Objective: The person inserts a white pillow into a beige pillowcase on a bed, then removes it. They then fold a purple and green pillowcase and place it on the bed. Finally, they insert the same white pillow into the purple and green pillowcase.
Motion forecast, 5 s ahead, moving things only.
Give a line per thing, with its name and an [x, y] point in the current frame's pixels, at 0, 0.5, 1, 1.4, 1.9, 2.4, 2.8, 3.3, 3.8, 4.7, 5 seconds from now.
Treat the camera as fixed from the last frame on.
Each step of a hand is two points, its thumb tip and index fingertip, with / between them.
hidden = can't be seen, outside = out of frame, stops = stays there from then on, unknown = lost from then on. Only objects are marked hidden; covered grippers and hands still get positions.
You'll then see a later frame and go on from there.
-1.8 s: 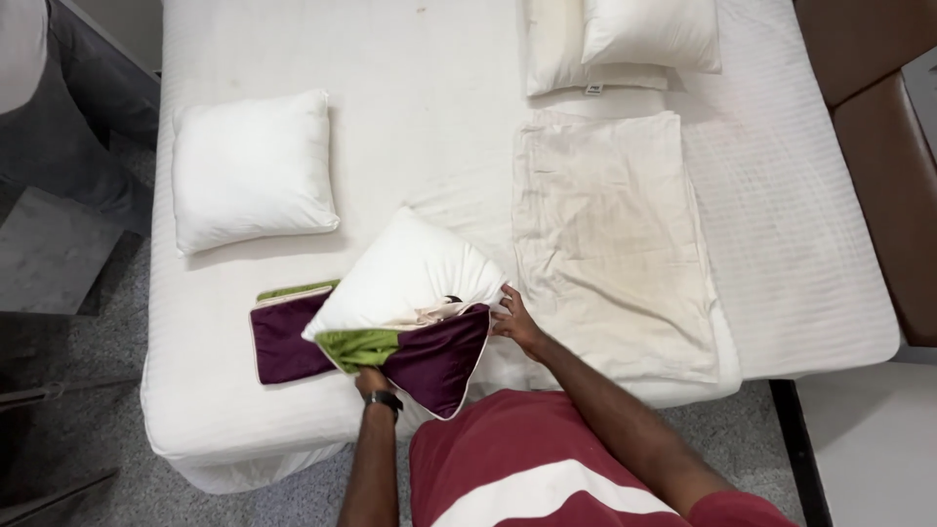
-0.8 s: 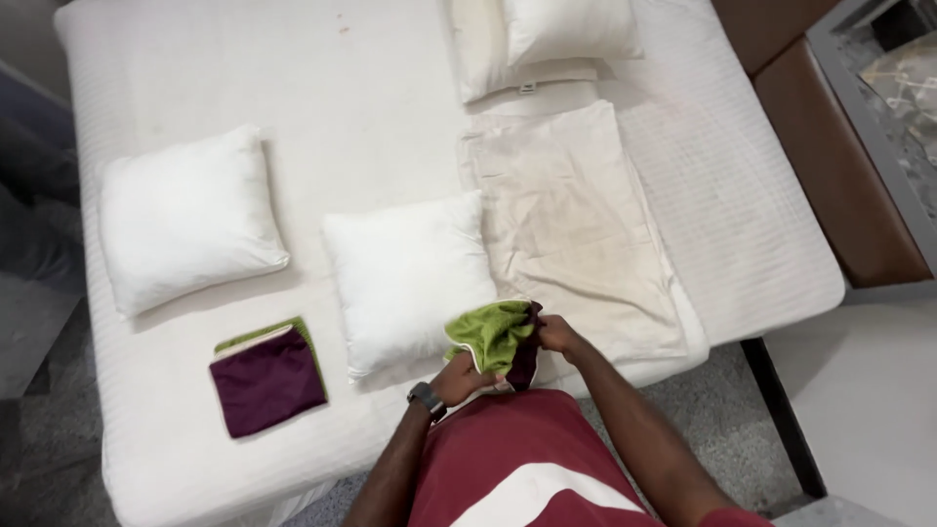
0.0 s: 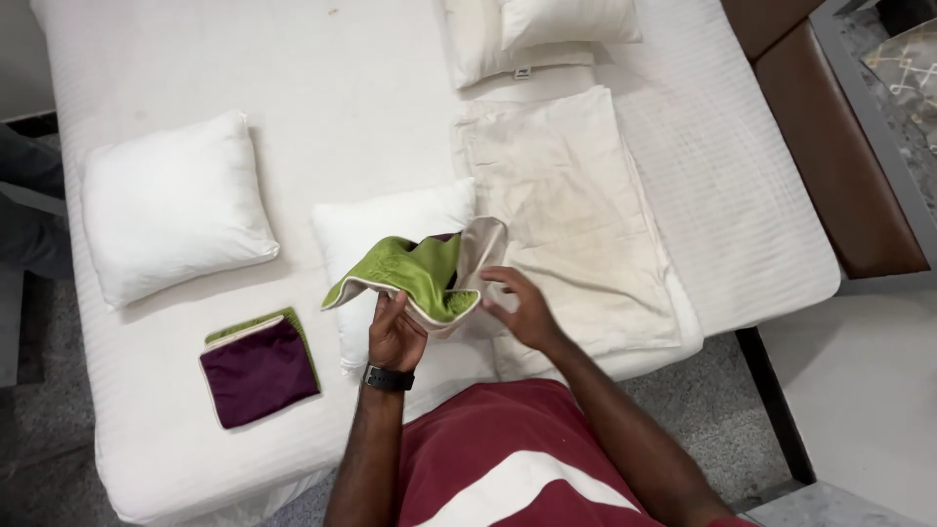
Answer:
green and purple pillowcase with beige back: [422, 275] [440, 279] [465, 276] [455, 278] [429, 278] [438, 292] [434, 262] [429, 265] [424, 266] [404, 277] [409, 282]
left hand: [399, 293]/[399, 267] [463, 305]/[449, 296] [453, 296]/[405, 260] [456, 259]/[440, 251] [358, 240]/[350, 240] [291, 236]/[274, 259] [395, 318]/[369, 317] [426, 337]/[419, 329] [424, 320]/[424, 319] [320, 324]/[314, 342] [359, 346]/[337, 358]
right hand: [483, 300]/[485, 275] [481, 266]/[476, 269] [490, 249]/[500, 248] [437, 310]/[442, 257] [509, 278]/[516, 271] [592, 217]/[583, 214] [466, 306]/[464, 283] [440, 339]/[430, 310] [431, 320]/[435, 319] [512, 274]/[517, 277] [498, 293]/[516, 284]

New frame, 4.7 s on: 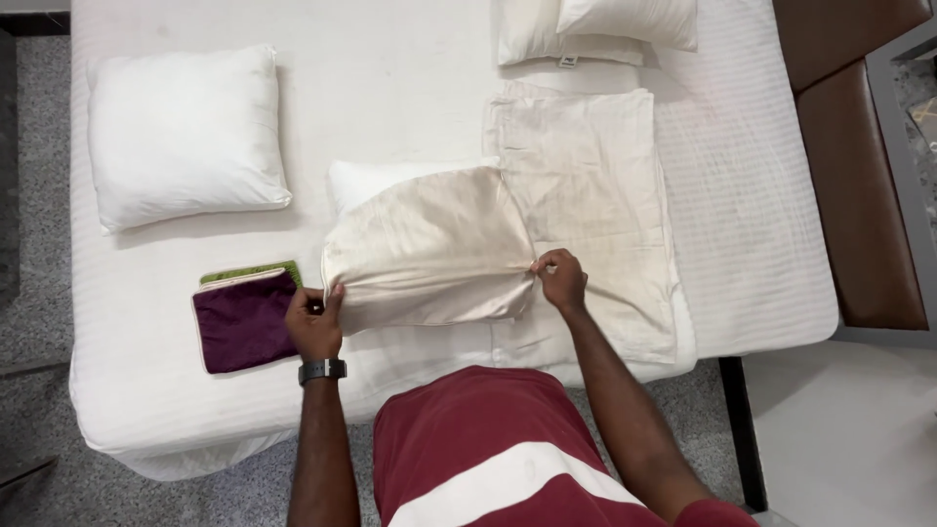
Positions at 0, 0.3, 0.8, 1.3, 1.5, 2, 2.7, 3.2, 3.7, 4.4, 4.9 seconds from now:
green and purple pillowcase with beige back: [432, 249] [430, 255] [446, 318] [446, 304] [446, 304] [446, 304] [446, 304] [446, 304] [466, 300] [428, 156] [438, 300]
white square pillow: [366, 183] [366, 183] [366, 183] [366, 183] [413, 232] [414, 244] [359, 80] [356, 8] stops
left hand: [336, 283]/[327, 301] [367, 312]/[342, 320] [389, 392]/[378, 400] [349, 311]/[328, 314] [376, 330]/[360, 320] [378, 329]/[354, 327] [339, 180]/[294, 174] [419, 339]/[399, 329] [412, 340]/[386, 338] [340, 271]/[336, 262] [377, 385]/[382, 379]
right hand: [533, 264]/[538, 267] [514, 281]/[532, 274] [533, 361]/[547, 363] [510, 275]/[524, 264] [503, 251]/[515, 249] [504, 306]/[504, 270] [454, 145]/[475, 114] [508, 310]/[534, 280] [542, 339]/[549, 343] [550, 223]/[552, 209] [534, 346]/[534, 348]

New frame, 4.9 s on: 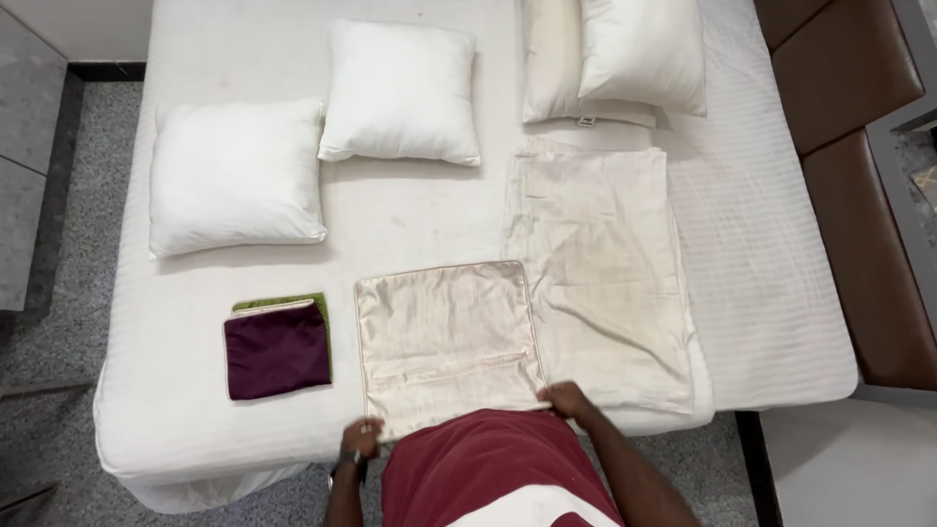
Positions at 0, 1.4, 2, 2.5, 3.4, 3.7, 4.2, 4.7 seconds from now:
green and purple pillowcase with beige back: [448, 344] [443, 323] [473, 387] [466, 381] [492, 392] [446, 324] [417, 233] [460, 351]
left hand: [382, 426]/[386, 420] [389, 362]/[369, 352] [403, 407]/[384, 406] [387, 395]/[365, 393] [442, 385]/[443, 370] [404, 290]/[392, 280] [406, 341]/[407, 331] [436, 406]/[438, 398]
right hand: [539, 394]/[539, 396] [529, 337]/[534, 350] [552, 369]/[560, 378] [544, 349]/[558, 345] [459, 368]/[436, 335] [441, 241]/[439, 237] [486, 316]/[480, 304] [510, 404]/[506, 399]

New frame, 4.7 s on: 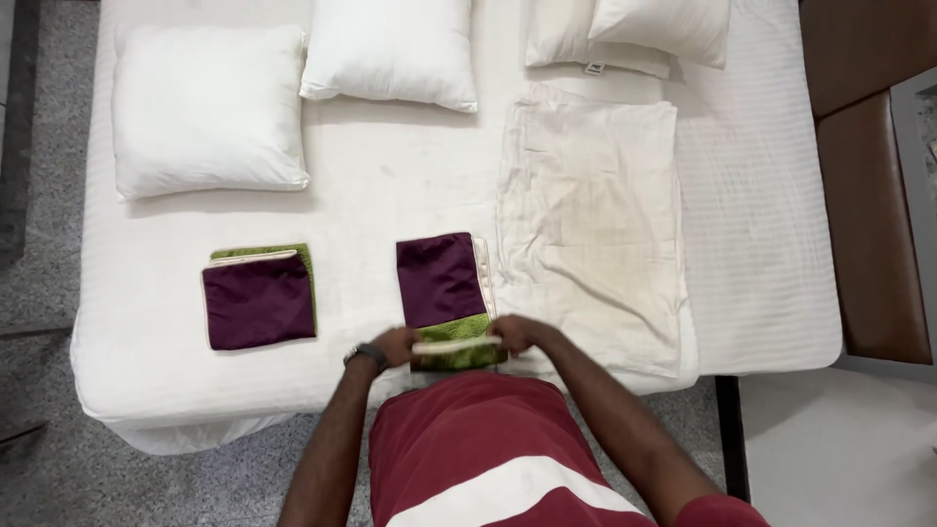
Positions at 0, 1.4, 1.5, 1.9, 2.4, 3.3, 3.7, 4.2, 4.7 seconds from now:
green and purple pillowcase with beige back: [447, 300] [455, 316] [455, 337] [447, 345] [453, 340] [458, 330] [436, 341] [420, 402] [408, 350]
left hand: [421, 353]/[423, 345] [426, 351]/[423, 358] [427, 372]/[422, 381] [419, 352]/[398, 345] [422, 339]/[405, 315] [434, 354]/[428, 359] [446, 371]/[430, 381] [376, 413]/[372, 421] [372, 359]/[372, 336]
right hand: [496, 353]/[492, 348] [502, 341]/[501, 342] [502, 362]/[502, 362] [484, 349]/[489, 356] [481, 319]/[491, 316] [481, 318]/[497, 293] [444, 321]/[435, 290] [420, 330]/[422, 323] [442, 304]/[436, 275]

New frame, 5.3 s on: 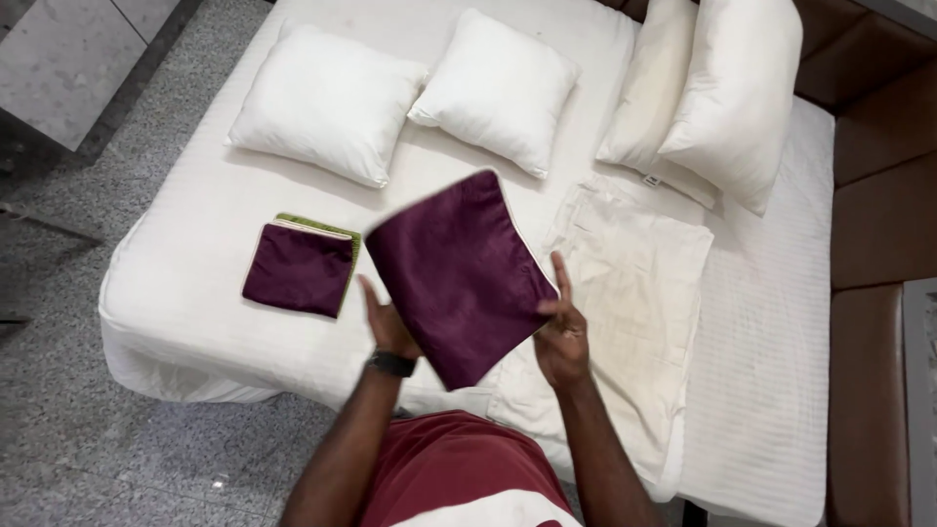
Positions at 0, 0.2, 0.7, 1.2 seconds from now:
green and purple pillowcase with beige back: [461, 275] [473, 297] [418, 352] [304, 253]
left hand: [358, 279]/[423, 256] [388, 284]/[456, 261] [387, 341]/[389, 333] [268, 249]/[233, 238]
right hand: [534, 325]/[541, 310] [540, 316]/[528, 292] [459, 345]/[471, 305] [375, 282]/[382, 257]

